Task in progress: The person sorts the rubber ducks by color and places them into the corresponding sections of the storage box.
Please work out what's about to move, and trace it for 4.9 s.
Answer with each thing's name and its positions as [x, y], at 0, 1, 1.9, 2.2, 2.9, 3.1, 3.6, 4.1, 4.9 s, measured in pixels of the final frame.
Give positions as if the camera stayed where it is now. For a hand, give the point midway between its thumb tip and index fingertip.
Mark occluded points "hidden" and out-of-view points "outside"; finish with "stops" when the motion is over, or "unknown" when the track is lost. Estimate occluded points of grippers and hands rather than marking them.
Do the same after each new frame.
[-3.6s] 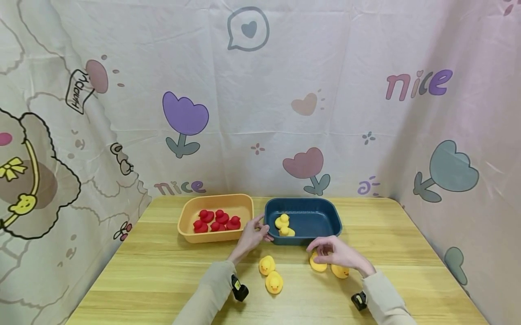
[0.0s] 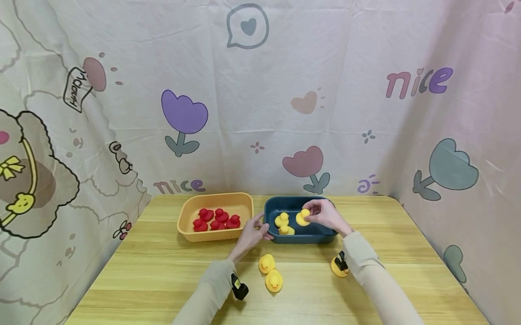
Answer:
right hand: [300, 217] [296, 215] [298, 213] [303, 217] [318, 239] [326, 246] [343, 260] [342, 268] [340, 270]

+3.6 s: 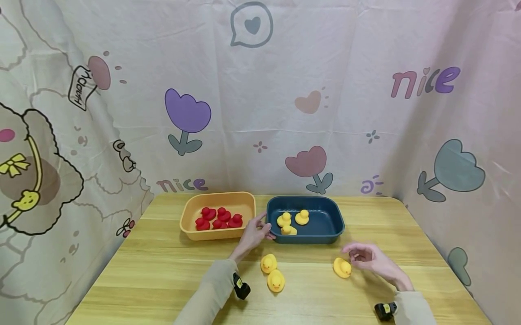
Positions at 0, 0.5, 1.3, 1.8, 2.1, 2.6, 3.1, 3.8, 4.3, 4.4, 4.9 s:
yellow rubber duck: [342, 267] [342, 267] [341, 267] [340, 261] [340, 254] [335, 241] [327, 229] [317, 222] [311, 224] [310, 225] [307, 228]
right hand: [345, 261] [344, 269] [342, 271] [342, 266] [340, 258] [334, 244] [323, 232] [310, 224] [306, 226] [305, 227] [302, 229]

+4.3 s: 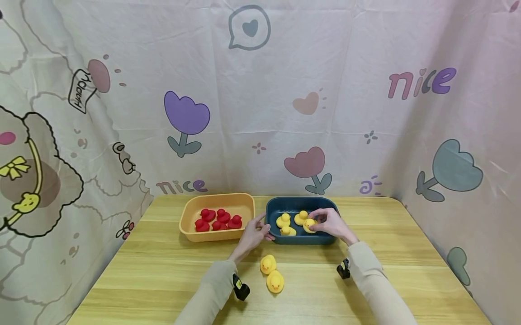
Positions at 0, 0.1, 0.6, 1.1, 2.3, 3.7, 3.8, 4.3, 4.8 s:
right hand: [305, 226] [304, 227] [302, 230] [301, 232] [287, 256] [272, 288] [272, 288] [272, 288] [273, 277]

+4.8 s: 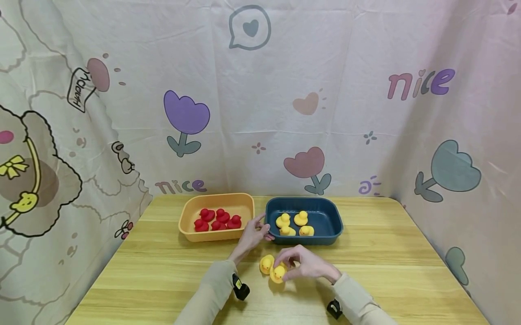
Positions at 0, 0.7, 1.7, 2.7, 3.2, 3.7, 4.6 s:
yellow rubber duck: [278, 274] [285, 243] [313, 206] [318, 206] [318, 210] [316, 211] [315, 214]
right hand: [272, 277] [282, 247] [310, 206] [314, 205] [313, 208] stops

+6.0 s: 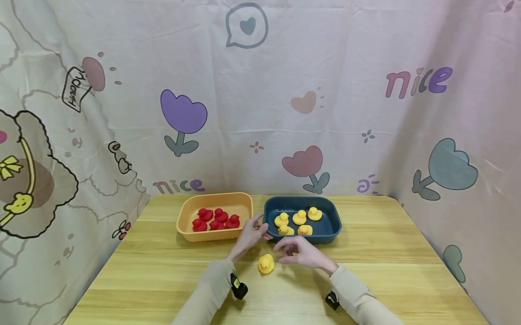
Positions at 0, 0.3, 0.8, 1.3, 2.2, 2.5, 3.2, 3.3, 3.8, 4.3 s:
yellow rubber duck: [266, 264] [266, 264] [265, 265] [267, 270] [275, 259] [278, 254] [298, 230] [302, 227] [318, 220] [323, 222]
right hand: [272, 259] [266, 264] [261, 267] [260, 273] [269, 260] [273, 255] [296, 230] [299, 228] [315, 220] [318, 221]

